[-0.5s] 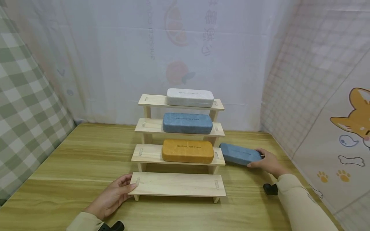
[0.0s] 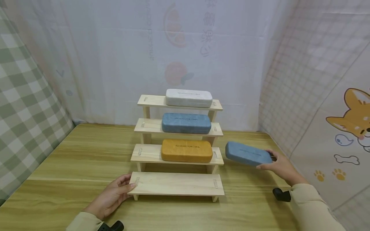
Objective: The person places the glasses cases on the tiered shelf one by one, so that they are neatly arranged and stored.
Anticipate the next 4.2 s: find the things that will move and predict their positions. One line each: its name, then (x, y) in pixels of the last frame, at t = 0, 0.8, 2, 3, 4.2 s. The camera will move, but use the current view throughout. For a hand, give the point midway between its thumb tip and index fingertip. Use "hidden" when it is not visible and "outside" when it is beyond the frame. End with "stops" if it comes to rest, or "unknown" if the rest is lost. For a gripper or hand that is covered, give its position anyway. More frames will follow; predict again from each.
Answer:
blue glasses case: (249, 155) (252, 160) (227, 179) (197, 182) (188, 180)
right hand: (265, 159) (271, 164) (245, 181) (215, 183) (206, 182)

